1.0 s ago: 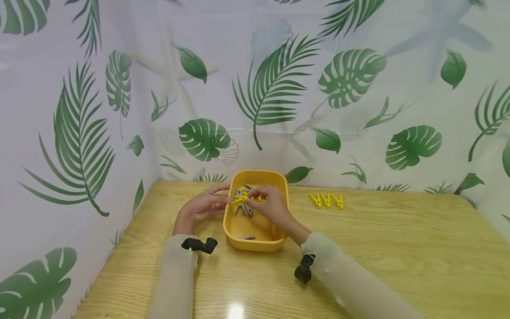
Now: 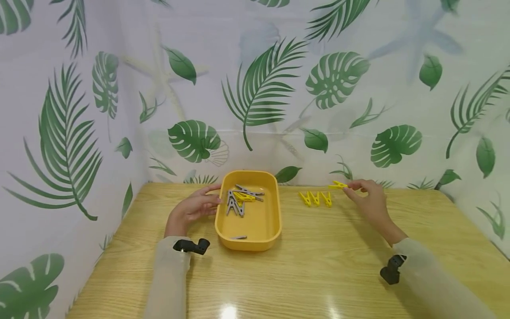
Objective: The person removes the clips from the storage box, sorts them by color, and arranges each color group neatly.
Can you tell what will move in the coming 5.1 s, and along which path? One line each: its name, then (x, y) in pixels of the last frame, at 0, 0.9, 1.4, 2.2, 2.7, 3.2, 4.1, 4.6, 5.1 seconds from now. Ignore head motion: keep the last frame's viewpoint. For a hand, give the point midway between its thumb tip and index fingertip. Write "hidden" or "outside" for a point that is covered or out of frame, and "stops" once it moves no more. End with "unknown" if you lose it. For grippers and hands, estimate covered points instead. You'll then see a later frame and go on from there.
yellow clothespin: (338, 185) (341, 199) stops
right hand: (345, 186) (346, 203) (342, 202) (311, 181) (262, 180) (258, 192) (259, 198) (260, 198) (259, 194)

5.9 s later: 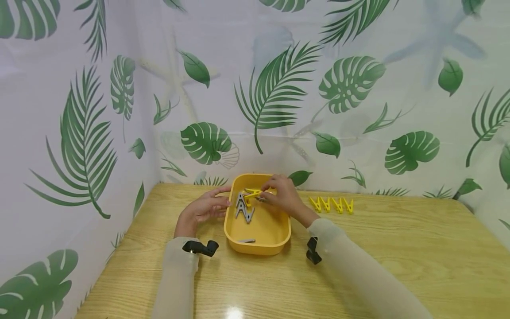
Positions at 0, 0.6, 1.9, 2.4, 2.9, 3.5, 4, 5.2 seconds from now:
yellow clothespin: (253, 193) (267, 179) (360, 192) (366, 198) (365, 204) (362, 205) stops
right hand: (268, 191) (282, 180) (369, 194) (373, 201) (371, 205) (367, 209) (365, 209) (312, 182)

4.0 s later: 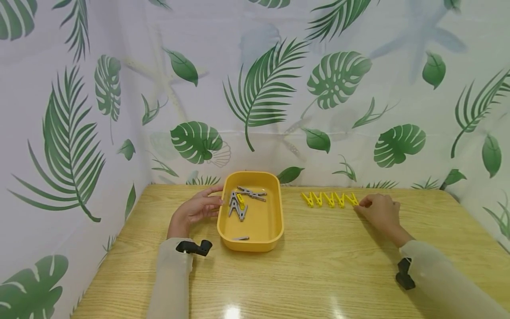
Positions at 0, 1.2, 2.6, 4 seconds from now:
yellow clothespin: (241, 200) (241, 200) (241, 199) (245, 211)
right hand: (356, 203) (304, 178) (247, 191) (256, 204)

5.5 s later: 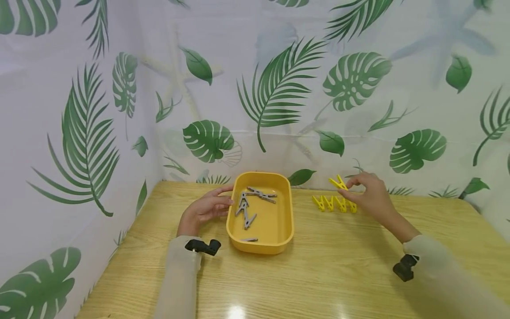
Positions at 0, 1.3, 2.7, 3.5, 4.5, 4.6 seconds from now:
yellow clothespin: (339, 183) (376, 201) (375, 206) stops
right hand: (343, 189) (376, 204) (377, 202) (324, 186) (261, 218) (260, 219)

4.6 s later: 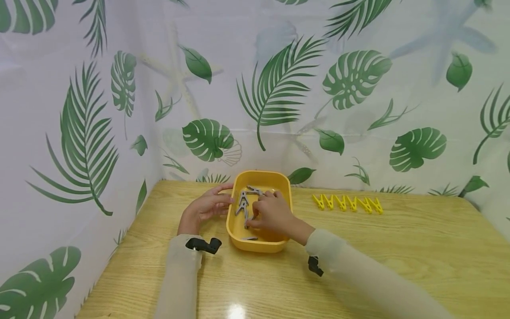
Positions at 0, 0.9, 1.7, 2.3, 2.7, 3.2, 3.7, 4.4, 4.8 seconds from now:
gray clothespin: (247, 221) (250, 212) (250, 210) (251, 207) (250, 203) (249, 203) (250, 203) (261, 206) (261, 206)
right hand: (260, 218) (261, 214) (261, 211) (262, 207) (263, 202) (260, 198) (261, 191) (274, 191) (274, 194)

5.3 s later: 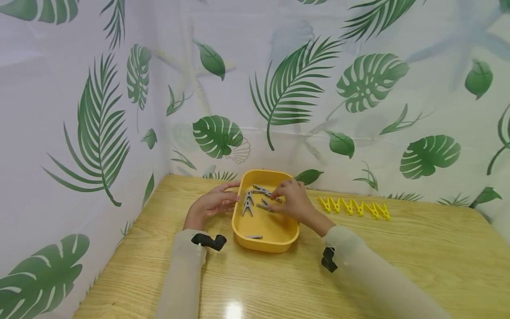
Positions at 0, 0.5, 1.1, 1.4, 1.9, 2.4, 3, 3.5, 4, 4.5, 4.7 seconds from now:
gray clothespin: (266, 206) (265, 205) (266, 206) (265, 206) (264, 196) (268, 187) (316, 193) (339, 210) (334, 221) stops
right hand: (276, 201) (277, 205) (279, 206) (279, 205) (276, 197) (282, 190) (326, 199) (347, 215) (341, 225) (337, 228) (337, 228)

